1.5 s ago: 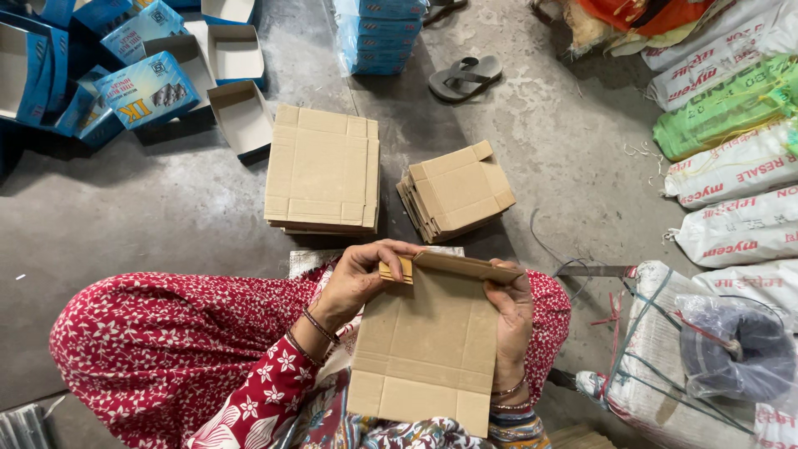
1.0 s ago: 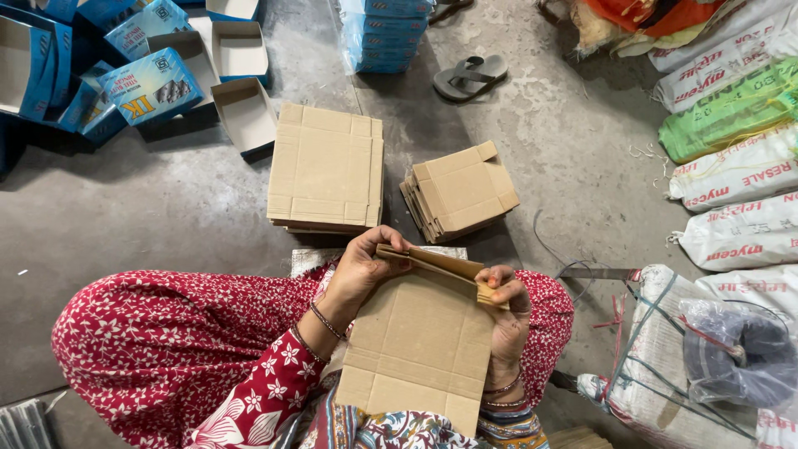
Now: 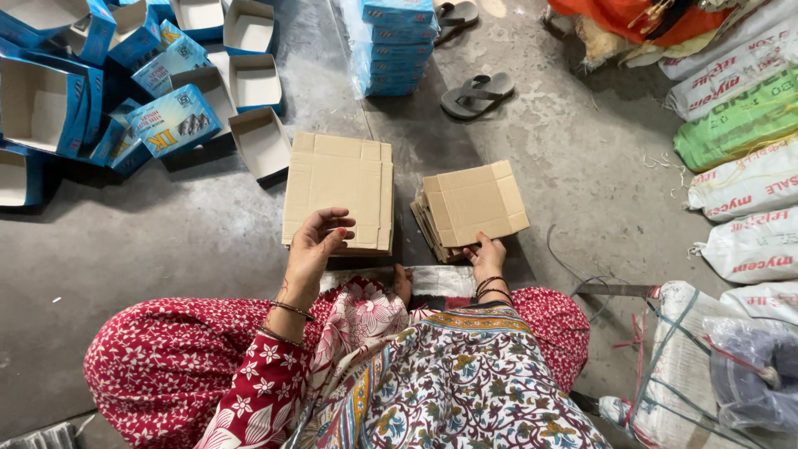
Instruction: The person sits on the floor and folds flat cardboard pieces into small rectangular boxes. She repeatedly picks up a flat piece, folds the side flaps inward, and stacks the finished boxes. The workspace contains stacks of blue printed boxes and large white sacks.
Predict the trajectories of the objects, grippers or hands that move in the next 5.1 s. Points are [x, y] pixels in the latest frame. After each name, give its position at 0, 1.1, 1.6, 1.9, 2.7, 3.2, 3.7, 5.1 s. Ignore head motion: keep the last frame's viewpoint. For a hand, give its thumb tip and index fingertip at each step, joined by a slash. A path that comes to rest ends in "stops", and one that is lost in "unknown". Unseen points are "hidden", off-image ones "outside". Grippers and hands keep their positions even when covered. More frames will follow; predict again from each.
bundle of brown cardboard blanks: [338, 190] [350, 203] [363, 187] [363, 204] [434, 238] [442, 335] [440, 344] [452, 332]
left hand: [344, 229]/[347, 212] [338, 221]/[329, 190] [327, 205]/[310, 167] [338, 212]/[331, 188] [389, 256]/[371, 207] [398, 253]/[402, 252] [406, 262]/[405, 246] [403, 251]/[411, 239]
right hand: [478, 215]/[479, 214] [398, 227]/[407, 190] [401, 217]/[402, 186] [421, 194]/[414, 192] [453, 254]/[465, 235] [494, 302]/[507, 259] [500, 291]/[502, 280] [534, 305]/[520, 270]

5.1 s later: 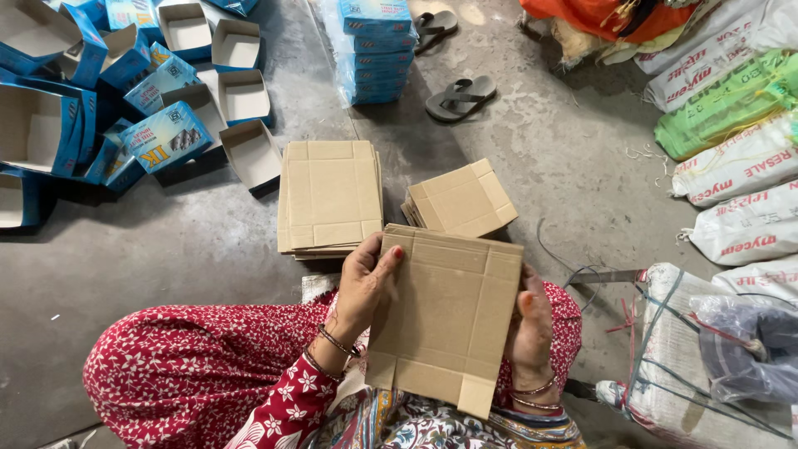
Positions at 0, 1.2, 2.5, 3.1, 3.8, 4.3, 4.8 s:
bundle of brown cardboard blanks: [444, 318] [483, 193] [460, 200] stops
bundle of brown cardboard blanks: [329, 195] [329, 195] [346, 199] [356, 175] [416, 191] [420, 255] [411, 321]
left hand: [396, 250]/[404, 237] [345, 226]/[344, 207] [325, 219]/[304, 188] [325, 201]/[301, 182] [370, 233]/[375, 194] [390, 249]/[389, 221] [387, 247]/[390, 238]
right hand: [528, 295]/[512, 262] [525, 211]/[522, 207] [381, 226]/[398, 190] [393, 215]/[391, 188] [440, 195]/[442, 180] [461, 264]/[471, 230] [478, 287]/[472, 287]

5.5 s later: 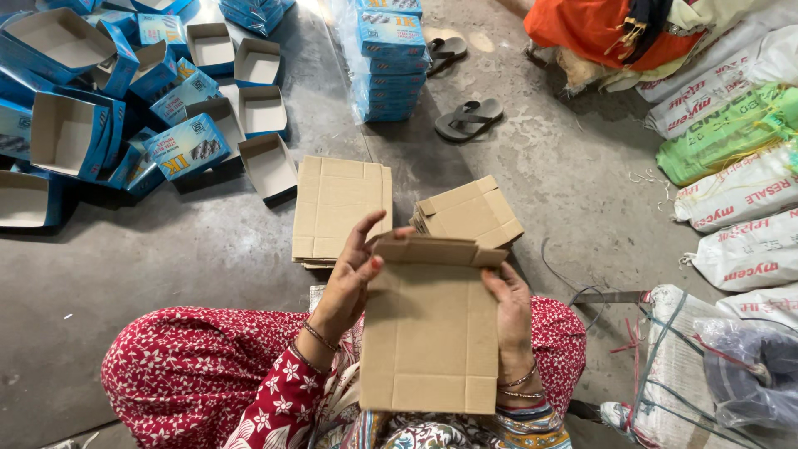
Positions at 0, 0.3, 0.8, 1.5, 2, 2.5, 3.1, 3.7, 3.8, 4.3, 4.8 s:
bundle of brown cardboard blanks: [431, 324] [461, 223] [440, 300] [445, 343] [483, 215] [475, 215] [473, 208] stops
bundle of brown cardboard blanks: [340, 207] [340, 207] [340, 207] [340, 207] [340, 207] [340, 207] [348, 214] [361, 199] [372, 211] [422, 204] [451, 252]
left hand: [375, 263]/[380, 220] [419, 310]/[408, 250] [391, 267]/[398, 260] [381, 298]/[393, 297] [360, 241]/[358, 216] [333, 245]/[332, 229] [331, 240]/[322, 205] [327, 219]/[325, 193] [331, 227]/[334, 201] [384, 257]/[382, 228] [372, 246]/[361, 204]
right hand: [490, 271]/[481, 260] [485, 283]/[487, 268] [524, 302]/[502, 271] [495, 291]/[500, 284] [513, 245]/[510, 232] [481, 242]/[508, 237] [388, 240]/[394, 208] [396, 227]/[402, 200] [399, 225]/[401, 204] [453, 213]/[455, 194] [496, 264]/[495, 242]

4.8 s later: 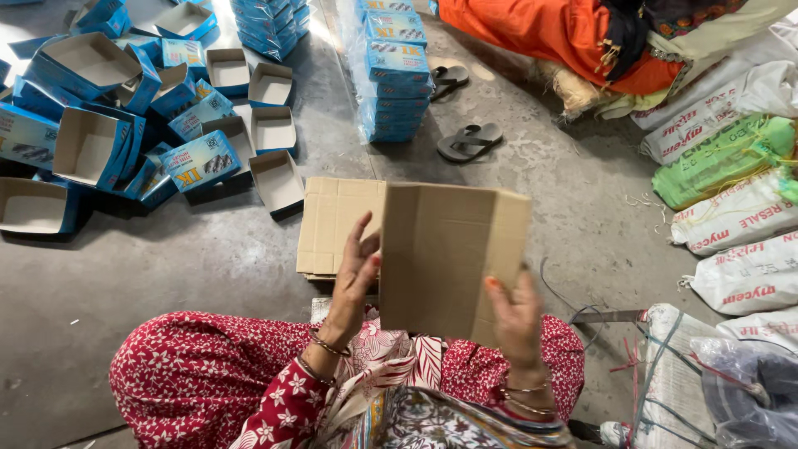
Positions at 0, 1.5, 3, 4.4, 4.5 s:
bundle of brown cardboard blanks: [451, 263] [476, 298] [419, 346] [424, 322] [447, 282]
left hand: [375, 258]/[364, 217] [384, 271]/[392, 265] [389, 284]/[386, 288] [358, 265]/[387, 260] [391, 289]/[393, 256]
right hand: [495, 278]/[495, 258] [526, 315]/[526, 299] [471, 313]/[472, 281] [480, 289]/[480, 276] [490, 278]/[486, 263]

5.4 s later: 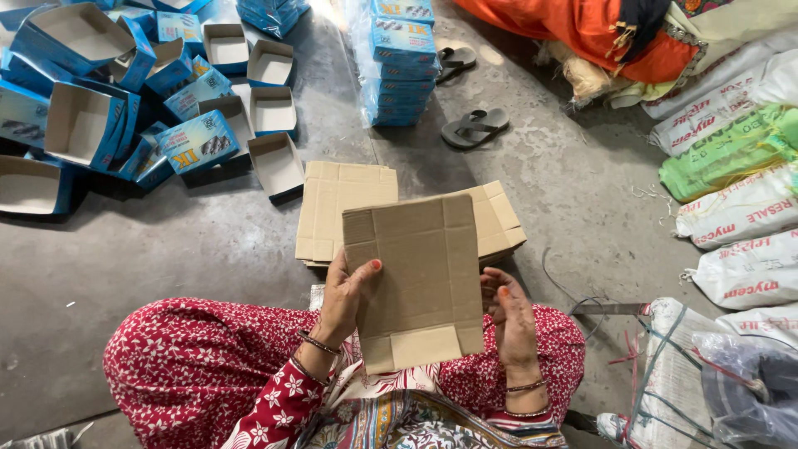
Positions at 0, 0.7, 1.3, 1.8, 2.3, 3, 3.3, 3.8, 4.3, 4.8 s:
bundle of brown cardboard blanks: [414, 282] [431, 323] [432, 327] [492, 206] [480, 215] stops
bundle of brown cardboard blanks: [339, 207] [339, 207] [339, 207] [339, 207] [339, 207] [339, 207] [353, 210] [352, 216] [353, 218] [370, 200]
left hand: [374, 263]/[372, 242] [382, 258]/[384, 243] [382, 273]/[377, 281] [347, 242]/[344, 220] [330, 242]/[330, 227] [334, 235]/[320, 200] [336, 233]/[328, 202] [339, 231]/[316, 199] [338, 222]/[318, 194] [343, 205]/[337, 189]
right hand: [497, 288]/[484, 271] [468, 291]/[469, 281] [467, 286]/[466, 272] [502, 237]/[504, 226] [480, 241]/[502, 239] [385, 238]/[396, 205] [388, 245]/[399, 209] [389, 246]/[400, 211] [390, 247]/[399, 208] [401, 230]/[402, 206]

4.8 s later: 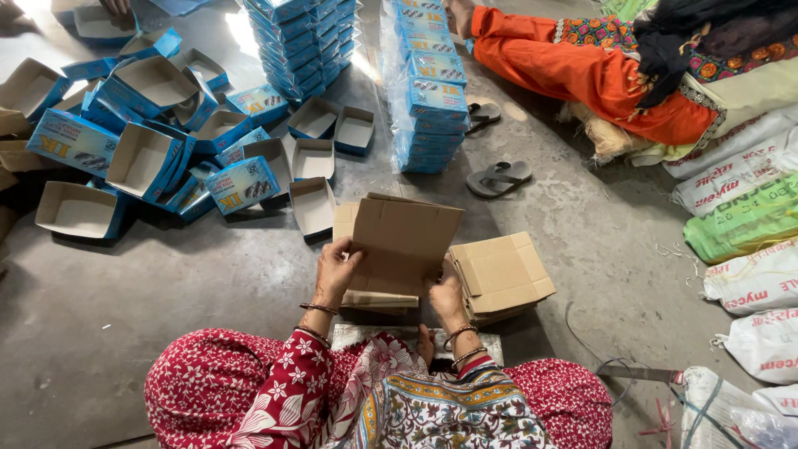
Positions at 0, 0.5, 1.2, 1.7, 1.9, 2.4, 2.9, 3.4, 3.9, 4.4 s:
bundle of brown cardboard blanks: [401, 246] [377, 256] [415, 246] [407, 263] [431, 273] [468, 301] [440, 380] [443, 372] [444, 380] [457, 345]
left hand: [368, 244]/[363, 228] [356, 259]/[338, 230] [371, 251]/[375, 233] [373, 255]/[376, 229] [387, 265]/[388, 236] [411, 302]/[407, 262] [407, 296]/[412, 287] [414, 295]/[410, 282] [414, 311]/[418, 302] [392, 305]/[406, 264]
right hand: [422, 272]/[424, 248] [399, 270]/[410, 240] [428, 258]/[436, 235] [430, 270]/[430, 255] [460, 274]/[464, 254] [482, 321]/[503, 292] [491, 334]/[498, 297] [494, 334]/[498, 315] [501, 330]/[504, 321] [523, 313]/[509, 301]

